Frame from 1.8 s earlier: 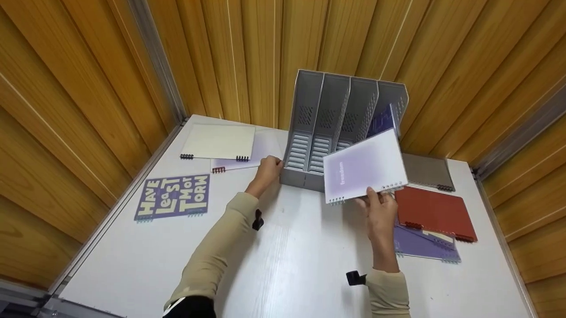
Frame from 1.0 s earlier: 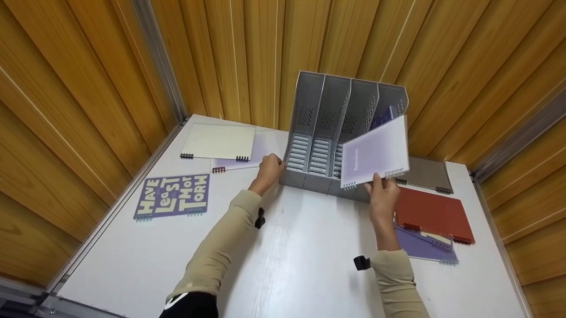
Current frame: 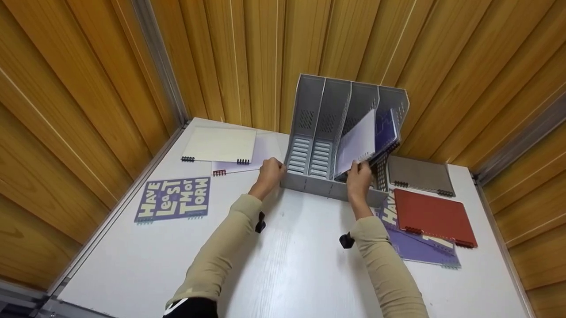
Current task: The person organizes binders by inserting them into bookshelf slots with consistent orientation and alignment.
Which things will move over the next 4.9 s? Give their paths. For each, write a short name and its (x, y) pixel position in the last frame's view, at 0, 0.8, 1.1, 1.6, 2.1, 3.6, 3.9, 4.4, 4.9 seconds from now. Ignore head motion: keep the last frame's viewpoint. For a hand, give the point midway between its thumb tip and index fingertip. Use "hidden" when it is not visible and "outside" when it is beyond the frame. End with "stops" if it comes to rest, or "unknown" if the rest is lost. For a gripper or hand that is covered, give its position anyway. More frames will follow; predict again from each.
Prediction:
left hand: (286, 174) (285, 174) (285, 174) (285, 174) (286, 174) (287, 173) (259, 182) (163, 200) (152, 215)
right hand: (359, 164) (355, 163) (354, 161) (355, 159) (355, 159) (308, 196) (291, 212) (272, 221) (257, 229)

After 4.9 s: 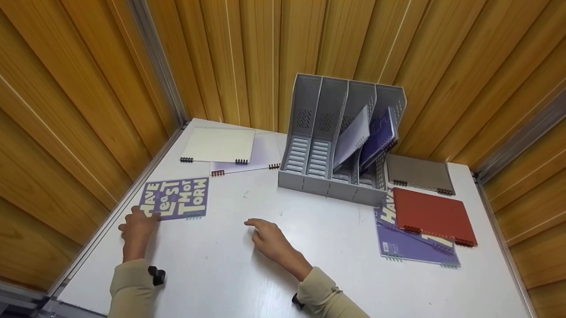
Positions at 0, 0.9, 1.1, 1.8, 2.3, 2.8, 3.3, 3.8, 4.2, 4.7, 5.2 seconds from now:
purple lettered notebook with pale back: (173, 198) (183, 196) (188, 198) (194, 197) (198, 196) (195, 194) (198, 191) (201, 182) (231, 184) (246, 179) (262, 177)
left hand: (150, 216) (155, 215) (151, 215) (167, 217) (173, 213) (174, 208) (177, 197) (195, 184) (220, 177) (251, 174) (260, 180)
right hand: (254, 230) (244, 226) (242, 224) (243, 222) (245, 221) (246, 220) (246, 217) (242, 211) (243, 211) (256, 203) (274, 200)

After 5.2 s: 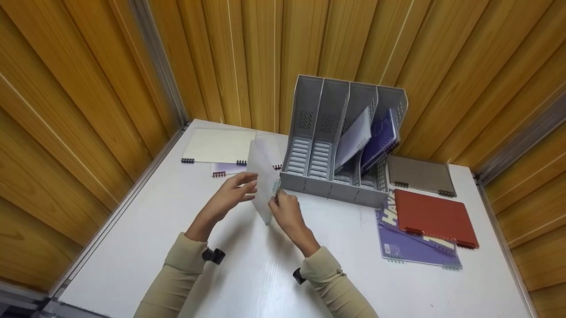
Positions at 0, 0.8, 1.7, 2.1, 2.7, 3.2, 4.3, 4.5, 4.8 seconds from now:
purple lettered notebook with pale back: (264, 178) (293, 166) (334, 164) (338, 164) (342, 164) (368, 159) (353, 143) stops
left hand: (261, 182) (258, 183) (291, 169) stops
right hand: (276, 201) (308, 191) (347, 197) (348, 196) (352, 195) (370, 190) (353, 165) stops

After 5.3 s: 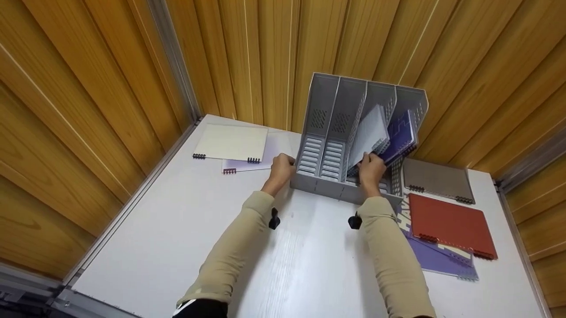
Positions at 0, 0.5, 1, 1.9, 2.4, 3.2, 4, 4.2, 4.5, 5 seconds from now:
red spiral notebook: (451, 225) (451, 225) (451, 225) (451, 225) (451, 225) (445, 246) (440, 249) (432, 249) (430, 243) (425, 229)
plain purple notebook with barcode: (432, 260) (432, 260) (432, 260) (432, 260) (422, 259) (404, 261) (412, 271) stops
left hand: (300, 169) (300, 169) (300, 168) (310, 185) (359, 246) (387, 259) (409, 260) (409, 258) (411, 255) (433, 249)
right hand: (369, 160) (369, 159) (381, 175) (448, 233) (438, 244) (421, 261) (423, 267) (415, 270) (420, 266) (439, 255)

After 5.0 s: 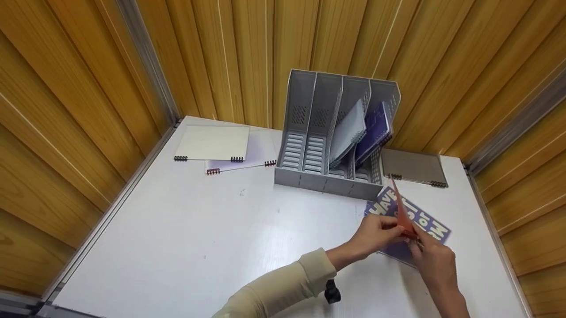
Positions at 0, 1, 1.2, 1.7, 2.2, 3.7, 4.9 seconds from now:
red spiral notebook: (403, 212) (393, 188) (391, 187) (383, 185) (374, 182) (339, 136) (323, 133)
left hand: (412, 230) (399, 210) (374, 200) (300, 168) (284, 160) stops
right hand: (418, 236) (405, 227) (402, 223) (393, 214) (385, 211) (343, 159) (324, 149)

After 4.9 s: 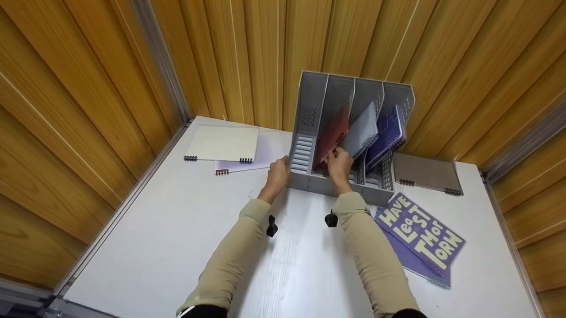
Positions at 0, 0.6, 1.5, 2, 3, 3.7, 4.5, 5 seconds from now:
purple lettered notebook with pale back: (420, 231) (420, 231) (420, 231) (420, 231) (428, 228) (429, 226) (436, 217) (431, 219)
left hand: (294, 165) (294, 166) (293, 164) (290, 169) (346, 224) (371, 233) (419, 230) (441, 248)
right hand: (334, 153) (335, 149) (352, 175) (395, 225) (417, 248) (419, 243) (422, 244) (414, 241)

